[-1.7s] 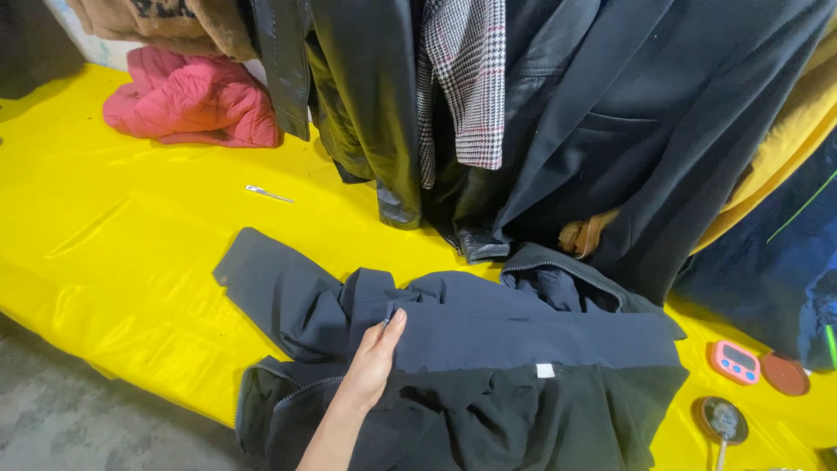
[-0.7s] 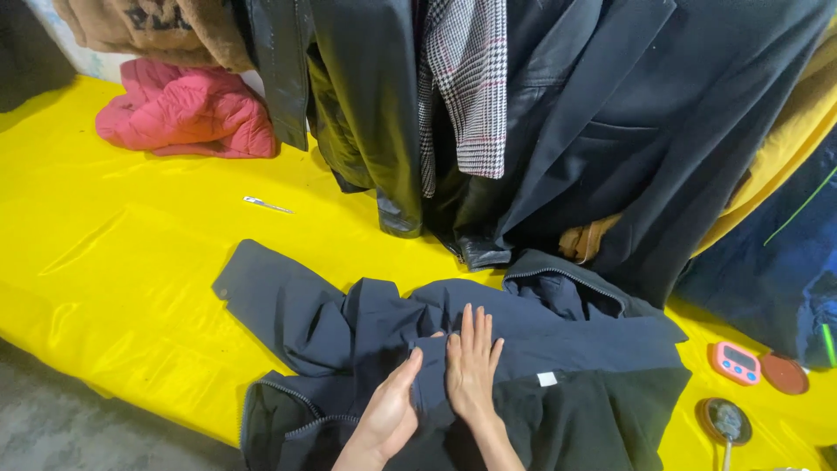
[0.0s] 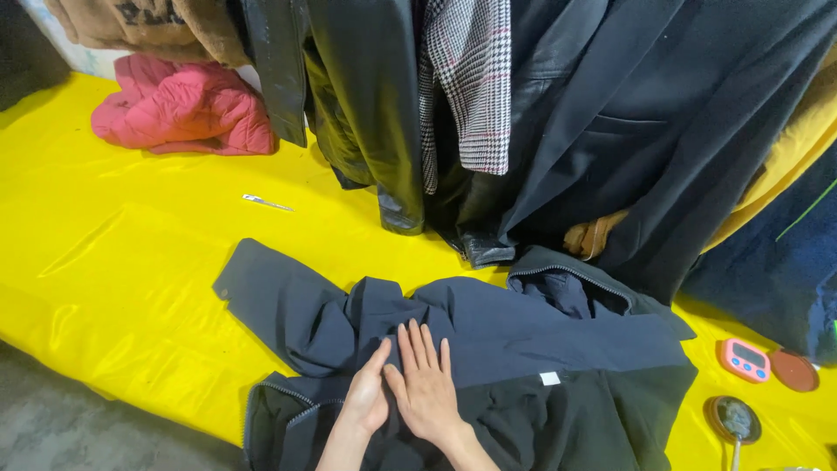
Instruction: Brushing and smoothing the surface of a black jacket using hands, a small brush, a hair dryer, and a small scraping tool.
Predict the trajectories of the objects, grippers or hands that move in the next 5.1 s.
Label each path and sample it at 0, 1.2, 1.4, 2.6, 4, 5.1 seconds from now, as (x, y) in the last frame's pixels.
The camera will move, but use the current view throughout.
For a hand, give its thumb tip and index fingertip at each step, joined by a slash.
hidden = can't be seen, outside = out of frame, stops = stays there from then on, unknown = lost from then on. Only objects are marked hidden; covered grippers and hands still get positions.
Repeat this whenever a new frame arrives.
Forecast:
black jacket with navy collar: (494, 386) (496, 390) (497, 390) (493, 393) (472, 389) (467, 396)
left hand: (392, 341)/(406, 336) (386, 345)/(410, 346) (385, 347)/(408, 349) (388, 347)/(408, 350) (351, 285)/(338, 270) (489, 369)/(477, 332)
right hand: (382, 363)/(396, 325) (423, 378)/(445, 340) (438, 367)/(467, 337) (403, 388)/(421, 345) (534, 406)/(566, 373) (497, 361)/(512, 328)

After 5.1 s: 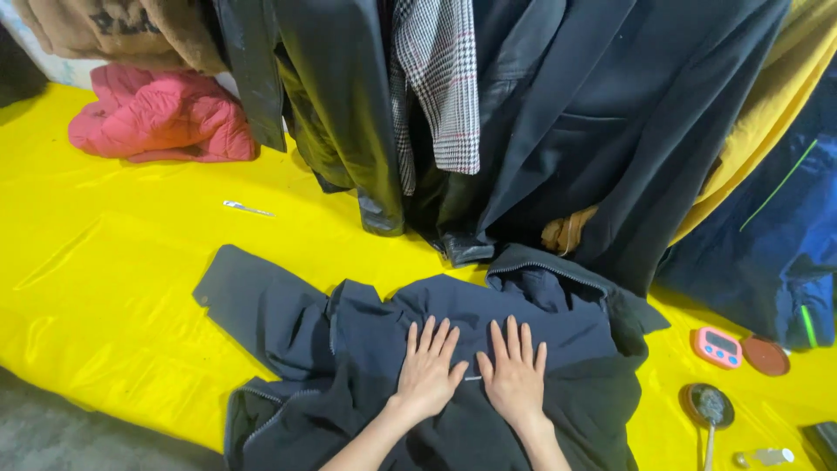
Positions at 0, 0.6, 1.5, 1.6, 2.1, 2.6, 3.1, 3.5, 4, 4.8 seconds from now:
black jacket with navy collar: (451, 386) (458, 387) (459, 386) (454, 378) (444, 352) (442, 354) (443, 363) stops
left hand: (472, 358)/(460, 324) (407, 342)/(385, 306) (392, 309)/(386, 311) (371, 292)/(363, 301) (381, 279)/(365, 271) (492, 347)/(468, 300) (474, 354)/(445, 308) stops
right hand: (480, 351)/(494, 319) (587, 353)/(628, 343) (704, 354)/(722, 353) (709, 344)/(719, 348) (582, 304)/(597, 305) (499, 317)/(526, 288) (494, 325)/(523, 295) (511, 317)/(527, 293) (558, 316)/(562, 301) (693, 455)/(718, 455)

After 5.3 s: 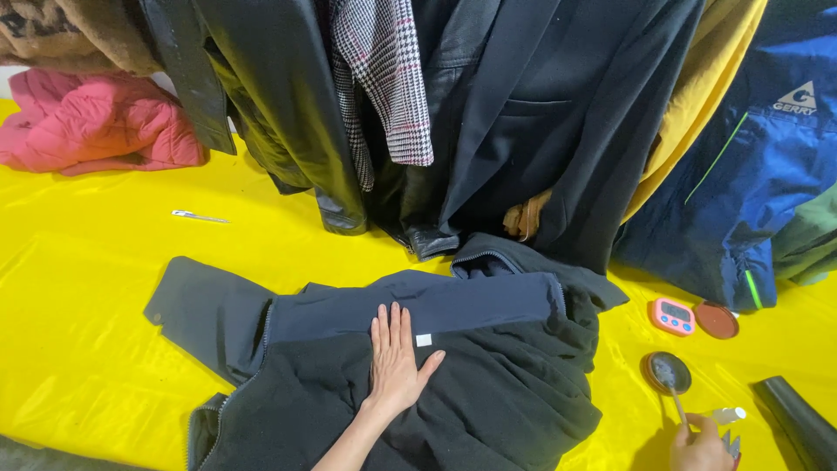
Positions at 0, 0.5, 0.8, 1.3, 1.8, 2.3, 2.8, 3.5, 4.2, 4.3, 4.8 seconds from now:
small wooden-handled brush: (676, 396) (686, 396) (684, 398) (668, 391) (676, 392) (680, 385) (492, 307) (448, 324) (454, 334) (437, 336) (462, 316)
left hand: (441, 350)/(408, 308) (441, 350)/(408, 308) (441, 350)/(408, 308) (441, 349)/(408, 307) (440, 349)/(406, 307) (437, 351)/(403, 310) (438, 347)/(405, 307) (437, 346)/(404, 306) (437, 347)/(405, 307) (436, 347)/(404, 307) (413, 293)/(408, 289)
right hand: (689, 421)/(693, 415) (693, 418)/(696, 414) (694, 421)/(699, 418) (683, 418)/(667, 415) (695, 415)/(679, 408) (689, 399)/(678, 408) (522, 340)/(519, 328) (482, 351)/(481, 336) (476, 370)/(478, 353) (465, 369)/(464, 349) (481, 349)/(482, 330)

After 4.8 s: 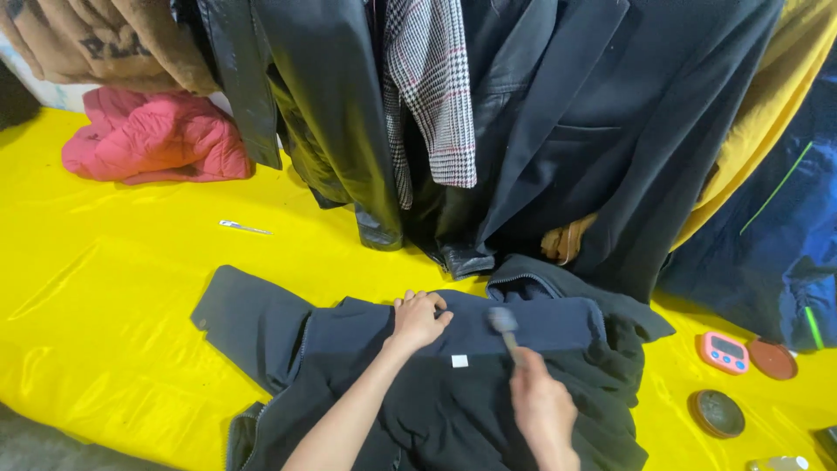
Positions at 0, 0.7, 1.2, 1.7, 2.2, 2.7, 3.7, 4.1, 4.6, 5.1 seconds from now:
small wooden-handled brush: (510, 340) (486, 355) (538, 354) (531, 339) (457, 355) (491, 361) (522, 347) (497, 338) (475, 367) (546, 360)
left hand: (451, 312)/(445, 307) (447, 301)/(444, 297) (448, 305)/(448, 305) (447, 303)/(444, 302) (430, 289)/(443, 308) (446, 304)/(447, 313) (440, 299)/(446, 302) (429, 290)/(445, 308) stops
right hand: (521, 373)/(521, 353) (507, 389)/(505, 371) (536, 388)/(541, 374) (528, 372)/(532, 354) (481, 379)/(478, 361) (506, 397)/(507, 378) (522, 379)/(526, 365) (500, 374)/(500, 354) (501, 404)/(499, 383) (547, 402)/(553, 387)

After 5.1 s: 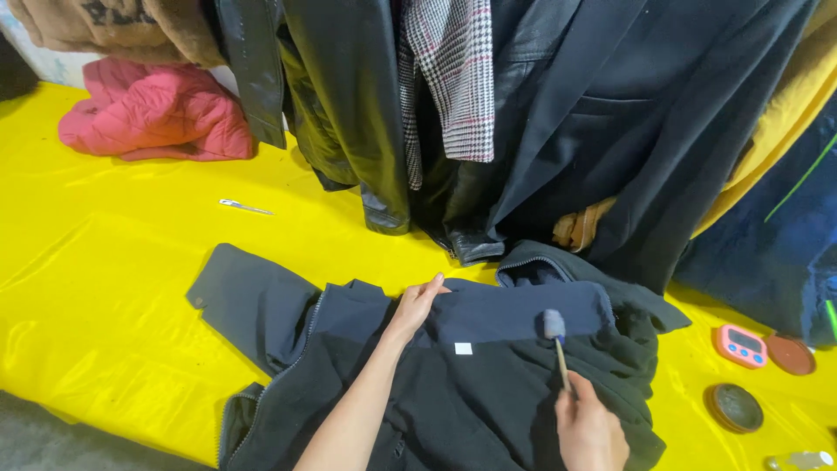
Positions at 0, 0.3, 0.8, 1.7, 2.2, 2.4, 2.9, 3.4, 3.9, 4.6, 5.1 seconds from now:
small wooden-handled brush: (558, 347) (528, 331) (527, 338) (534, 326) (528, 337) (525, 340) (548, 342) (475, 348) (479, 328) (480, 352) (596, 347)
left hand: (443, 275)/(454, 288) (444, 276)/(454, 288) (486, 282)/(481, 252) (510, 347)/(538, 334) unknown
right hand: (558, 390)/(564, 375) (536, 383)/(537, 366) (541, 399)/(526, 371) (549, 378)/(547, 362) (539, 373)/(537, 357) (541, 374)/(538, 358) (551, 378)/(551, 364) (501, 378)/(500, 364) (497, 357)/(497, 347) (499, 384)/(498, 368) (607, 394)/(609, 377)

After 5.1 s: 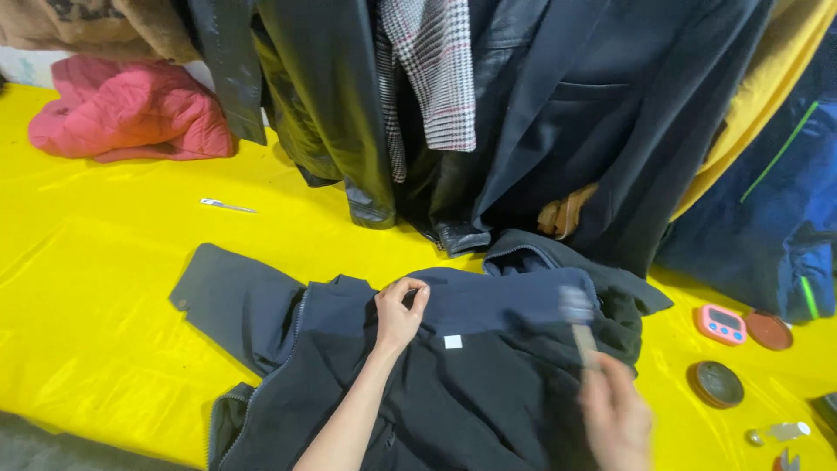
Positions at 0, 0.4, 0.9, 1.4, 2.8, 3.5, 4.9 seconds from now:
small wooden-handled brush: (582, 334) (741, 409) (746, 409) (724, 408) (505, 322) (472, 348) (503, 314)
right hand: (593, 379)/(595, 363) (750, 442)/(750, 432) (753, 437)/(750, 432) (746, 433)/(735, 425) (514, 358)/(515, 341) (492, 386)/(487, 364) (501, 351)/(505, 330)

